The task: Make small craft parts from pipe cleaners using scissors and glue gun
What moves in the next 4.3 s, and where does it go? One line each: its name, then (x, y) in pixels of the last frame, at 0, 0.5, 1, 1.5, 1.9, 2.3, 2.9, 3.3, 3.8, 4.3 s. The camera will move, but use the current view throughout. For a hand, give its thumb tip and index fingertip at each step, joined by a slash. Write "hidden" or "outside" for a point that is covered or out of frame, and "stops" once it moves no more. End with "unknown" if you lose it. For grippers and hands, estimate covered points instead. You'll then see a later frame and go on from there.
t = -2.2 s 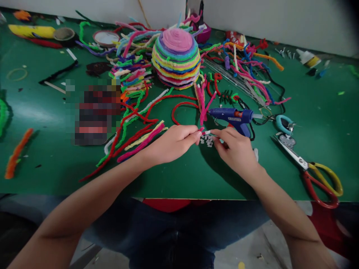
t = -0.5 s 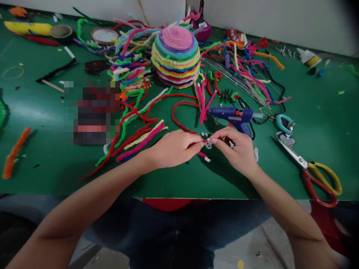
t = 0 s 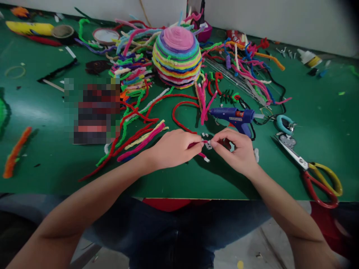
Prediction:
short pink pipe cleaners with white tips: (202, 150) (201, 152) (201, 151) (201, 151) (201, 151) (200, 151) (204, 153) (203, 140) (202, 143) (183, 108)
left hand: (203, 144)/(190, 154) (202, 145)/(191, 155) (202, 146)/(190, 156) (202, 146)/(190, 156) (201, 145)/(189, 155) (200, 145)/(191, 153) (203, 144)/(195, 152) (202, 134)/(193, 141) (201, 137)/(193, 142) (195, 121)/(189, 115)
right hand: (212, 142)/(212, 144) (211, 142)/(210, 145) (211, 141)/(210, 144) (210, 143)/(208, 145) (209, 145)/(207, 145) (206, 146)/(204, 142) (211, 141)/(206, 141) (208, 150)/(208, 142) (204, 155)/(210, 153) (235, 125)/(243, 111)

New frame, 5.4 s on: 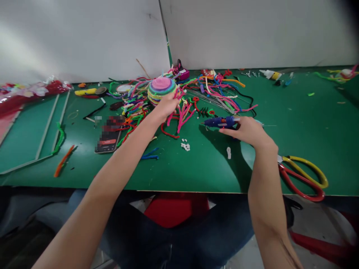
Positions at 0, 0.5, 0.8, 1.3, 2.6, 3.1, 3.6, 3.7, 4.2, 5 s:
blue glue gun: (223, 123) (223, 124) (223, 124) (223, 124) (223, 124) (223, 124) (223, 124) (223, 124) (220, 117) (203, 132)
short pink pipe cleaners with white tips: (178, 95) (173, 117) stops
short blue pipe cleaners: (150, 155) (150, 155) (150, 155) (164, 148) (174, 140) (171, 140) (158, 123) (159, 123) (159, 125) (161, 131)
left hand: (181, 104)/(184, 103) (174, 114)/(177, 112) (159, 140)/(158, 142) (164, 151)/(166, 153) (173, 145)/(178, 146) (170, 141)/(173, 148) (162, 128)/(163, 134) (162, 128)/(163, 134) (163, 128)/(166, 135) (166, 133)/(164, 143)
right hand: (221, 131)/(229, 128) (237, 111)/(246, 104) (185, 144)/(185, 142) (182, 150)/(184, 142) (182, 142)/(181, 143) (181, 146)/(181, 147) (221, 137)/(236, 133) (217, 135)/(229, 129) (212, 123)/(215, 125) (195, 140)/(202, 138)

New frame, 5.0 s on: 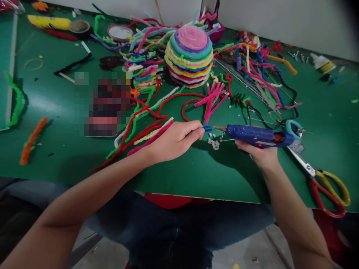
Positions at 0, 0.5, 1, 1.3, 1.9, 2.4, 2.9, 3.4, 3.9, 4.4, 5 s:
blue glue gun: (258, 137) (257, 137) (256, 137) (256, 137) (260, 135) (258, 136) (255, 137) (256, 124) (237, 127) (257, 127) (257, 127)
left hand: (204, 130)/(197, 141) (204, 130)/(194, 142) (204, 130)/(195, 142) (204, 130)/(195, 141) (204, 127)/(198, 139) (204, 128)/(197, 139) (204, 129)/(196, 140) (203, 127)/(200, 139) (203, 127)/(202, 137) stops
right hand: (234, 141)/(242, 140) (233, 141)/(241, 141) (233, 142)/(241, 140) (233, 142)/(242, 141) (237, 141)/(242, 141) (236, 142)/(241, 141) (233, 142)/(239, 142) (242, 130)/(249, 128) (239, 136)/(238, 136) (266, 115)/(267, 115) (300, 119)/(289, 106)

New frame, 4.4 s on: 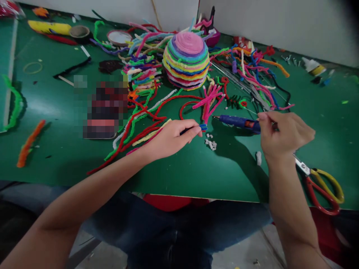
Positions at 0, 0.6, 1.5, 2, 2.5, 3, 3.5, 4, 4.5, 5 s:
short blue pipe cleaners: (203, 128) (202, 127) (207, 134) (208, 138) (209, 140) (209, 142) (210, 141) (205, 132) (205, 135) (207, 139)
left hand: (200, 128)/(199, 137) (199, 127)/(200, 136) (203, 134)/(200, 145) (207, 139)/(204, 150) (208, 140)/(205, 151) (207, 142)/(204, 152) (207, 142)/(203, 154) (204, 133)/(200, 144) (203, 134)/(197, 144) (206, 138)/(199, 147)
right hand: (260, 116)/(261, 116) (290, 120)/(281, 107) (216, 142)/(213, 140) (217, 144)/(222, 137) (217, 143)/(221, 137) (215, 145)/(219, 138) (213, 148)/(223, 134) (217, 137)/(213, 132) (211, 140)/(207, 135) (218, 137)/(214, 136)

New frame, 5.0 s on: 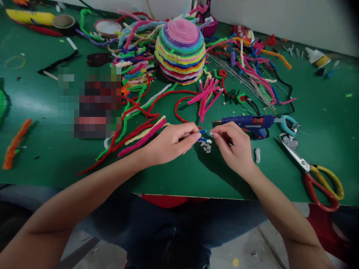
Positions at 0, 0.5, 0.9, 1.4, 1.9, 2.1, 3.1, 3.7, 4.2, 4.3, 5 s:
left hand: (201, 135)/(194, 145) (200, 139)/(199, 139) (200, 140)/(199, 140) (200, 141)/(199, 142) (199, 141)/(198, 141) (199, 141)/(198, 141) (200, 140)/(198, 143) (201, 137)/(195, 146) (200, 138)/(195, 147) (199, 136)/(193, 144) (200, 141)/(197, 143)
right hand: (214, 134)/(210, 133) (212, 138)/(210, 138) (212, 139)/(210, 139) (211, 140)/(208, 140) (208, 144)/(209, 137) (207, 143)/(207, 137) (207, 147)/(210, 127) (205, 146)/(204, 141) (205, 146)/(206, 142) (202, 151)/(207, 138) (204, 145)/(206, 148)

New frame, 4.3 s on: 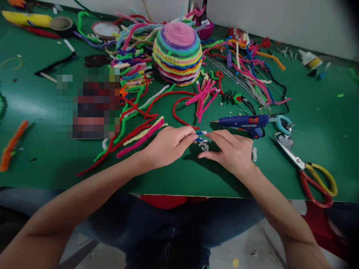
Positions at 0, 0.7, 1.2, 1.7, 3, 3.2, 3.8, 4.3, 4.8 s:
short blue pipe cleaners: (199, 137) (202, 140) (199, 132) (194, 122) (179, 99) (180, 99) (180, 94) (184, 99) (181, 98)
left hand: (197, 135)/(191, 144) (199, 141)/(195, 142) (196, 131)/(189, 143) (190, 119)/(183, 136) (182, 83)/(188, 82) (184, 85)/(192, 82) (179, 77)/(174, 79) (177, 77)/(186, 77) (168, 66)/(185, 77)
right hand: (200, 150)/(205, 137) (202, 144)/(204, 148) (204, 154)/(208, 141) (214, 136)/(216, 118) (188, 164)/(181, 160) (205, 152)/(206, 133) (182, 123)/(182, 123) (194, 115)/(188, 122) (188, 119)/(183, 126)

